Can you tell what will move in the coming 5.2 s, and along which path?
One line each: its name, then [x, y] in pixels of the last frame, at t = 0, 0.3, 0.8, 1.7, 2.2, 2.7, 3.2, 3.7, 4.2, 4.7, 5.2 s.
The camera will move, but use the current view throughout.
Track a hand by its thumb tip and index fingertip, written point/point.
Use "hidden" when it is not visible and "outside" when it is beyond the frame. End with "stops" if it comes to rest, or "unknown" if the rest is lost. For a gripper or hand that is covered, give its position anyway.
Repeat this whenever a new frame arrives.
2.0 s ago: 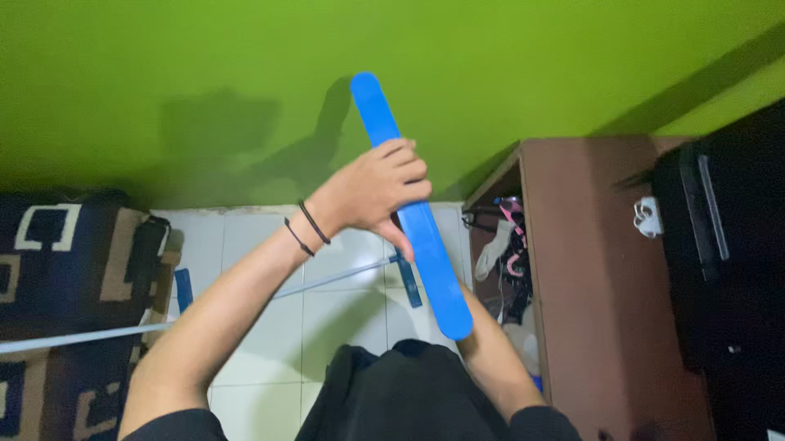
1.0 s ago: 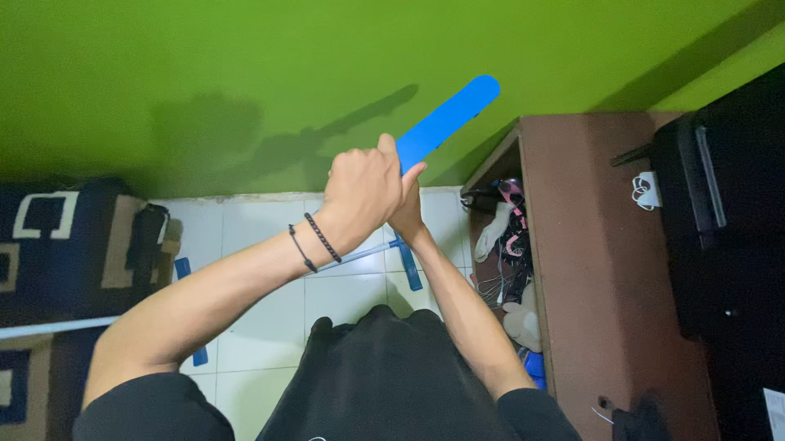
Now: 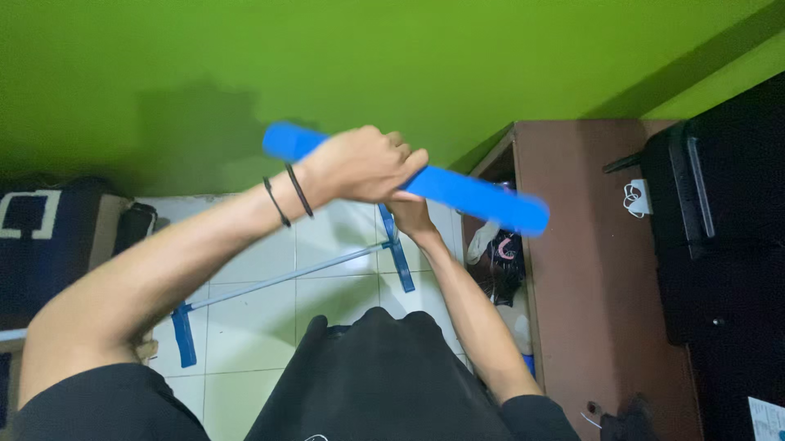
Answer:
blue plastic rack bracket: [405, 178] [405, 171] [409, 174] [402, 175] [403, 160] [407, 172] [411, 162] [411, 162] [409, 167] [415, 152] [359, 127]
left hand: [424, 194]/[399, 158] [434, 191]/[398, 161] [422, 197]/[408, 154] [407, 202]/[398, 158] [435, 175]/[399, 157] [418, 197]/[405, 153] [436, 182]/[409, 150] [437, 179]/[408, 147] [436, 189]/[410, 153] [426, 170]/[396, 144] [360, 147]/[337, 137]
right hand: [382, 195]/[377, 195] [389, 188]/[384, 181] [394, 201]/[386, 198] [378, 191]/[382, 198] [385, 184]/[385, 171] [381, 184]/[383, 193] [390, 190]/[383, 183] [386, 190]/[393, 200] [387, 189]/[392, 198] [385, 188]/[394, 203] [392, 183]/[403, 203]

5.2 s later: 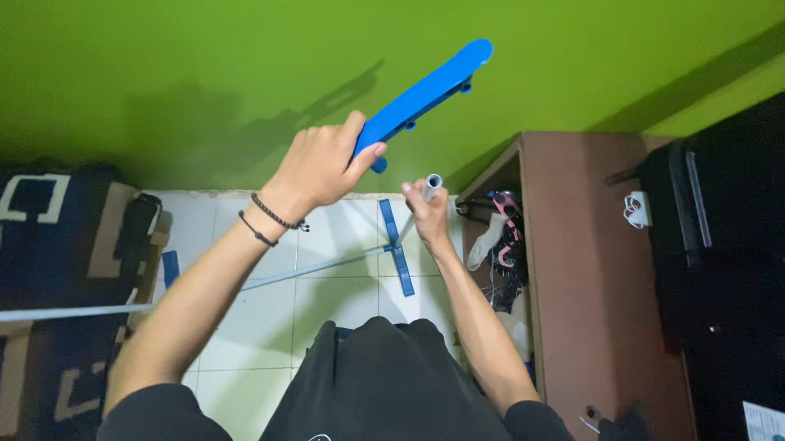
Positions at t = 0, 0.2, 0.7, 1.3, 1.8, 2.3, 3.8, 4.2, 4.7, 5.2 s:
blue plastic rack bracket: [383, 129] [352, 146] [311, 202] [291, 214] [286, 208] [281, 244] outside outside outside outside
left hand: [381, 147]/[360, 137] [347, 162]/[335, 160] [306, 204]/[313, 203] [293, 215]/[295, 216] [294, 226]/[306, 223] [277, 269]/[272, 264] outside outside outside outside
right hand: [406, 186]/[415, 206] [412, 187]/[425, 181] [401, 195]/[439, 169] [328, 231]/[344, 186] [321, 238]/[315, 212] [305, 257]/[300, 237] outside outside outside outside

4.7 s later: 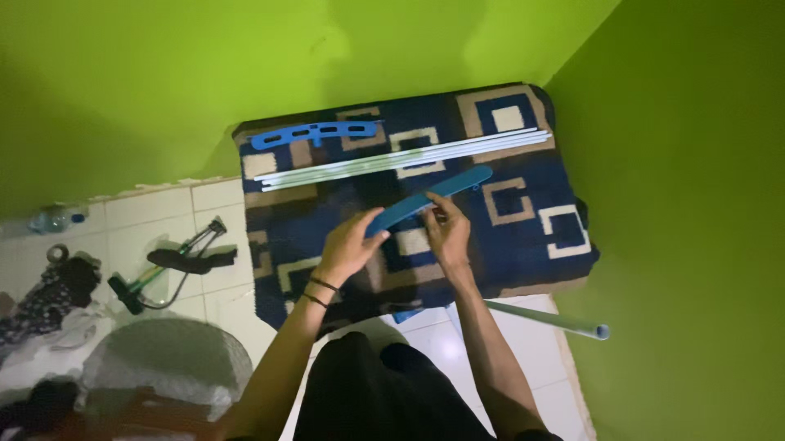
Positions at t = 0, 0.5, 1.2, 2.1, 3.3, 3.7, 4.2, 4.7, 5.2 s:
blue plastic rack bracket: [417, 203] [427, 173] [440, 115] [435, 121] [320, 138] [320, 138] [319, 138] [317, 130] [317, 130]
left hand: [386, 233]/[379, 208] [401, 191]/[396, 173] [363, 142]/[354, 118] [385, 200]/[376, 173] [289, 151]/[273, 134] [289, 162]/[274, 144] [300, 169]/[282, 151] [345, 187]/[334, 165] [424, 259]/[424, 238]
right hand: [424, 210]/[428, 193] [417, 189]/[422, 166] [438, 107]/[442, 97] [433, 118]/[439, 99] [327, 128]/[330, 123] [323, 133]/[323, 120] [327, 141]/[325, 120] [353, 154]/[354, 139] [435, 251]/[438, 237]

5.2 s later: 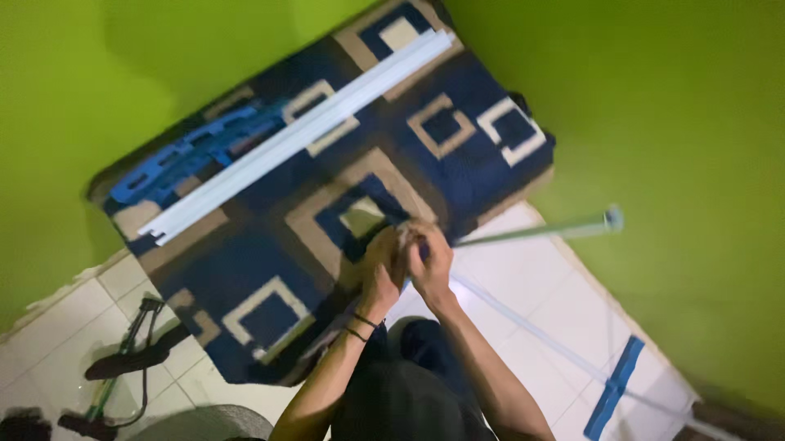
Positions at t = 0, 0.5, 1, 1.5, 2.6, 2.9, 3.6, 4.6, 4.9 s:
long pale blue rack pole: [534, 232] [534, 232] [534, 232] [534, 232] [537, 271] [529, 262] [500, 235] [509, 267] [508, 265]
left hand: [407, 253]/[398, 231] [429, 352]/[424, 330] [438, 350]/[434, 329] [483, 290]/[469, 258] [507, 292]/[501, 287] [510, 282]/[505, 272] [452, 308]/[439, 293] [450, 306]/[444, 293] [452, 307]/[447, 295]
right hand: [415, 242]/[412, 227] [464, 340]/[467, 332] [495, 345]/[497, 335] [482, 324]/[485, 313] [477, 318]/[482, 307] [474, 296]/[478, 280] [458, 284]/[461, 287] [478, 268]/[473, 284] [472, 272]/[475, 285]

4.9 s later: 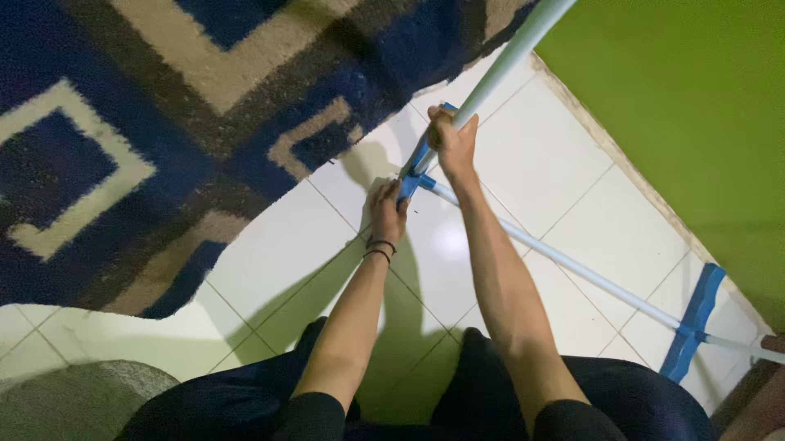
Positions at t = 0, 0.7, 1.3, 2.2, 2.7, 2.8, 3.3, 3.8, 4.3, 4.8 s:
right hand: [435, 112]/[439, 137] [438, 108]/[442, 129] [434, 130]/[446, 140] [430, 126]/[427, 134] [425, 123]/[441, 119] [417, 120]/[441, 113] [433, 133]/[441, 138] [433, 117]/[453, 103] [432, 101]/[431, 124] [429, 108]/[437, 115]

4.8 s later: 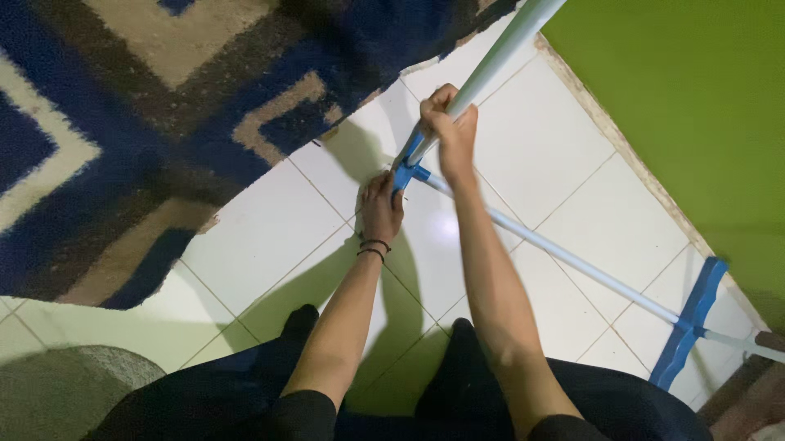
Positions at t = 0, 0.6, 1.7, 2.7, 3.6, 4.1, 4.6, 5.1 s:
long pale blue rack pole: [488, 70] [507, 73] [504, 67] [489, 69] [480, 72] [494, 68] [494, 59] [505, 39]
right hand: [425, 106]/[433, 114] [420, 108]/[419, 133] [421, 116]/[415, 131] [413, 120]/[416, 131] [394, 134]/[421, 128] [412, 143]/[416, 147] [397, 139]/[413, 140] [406, 156]/[406, 159]

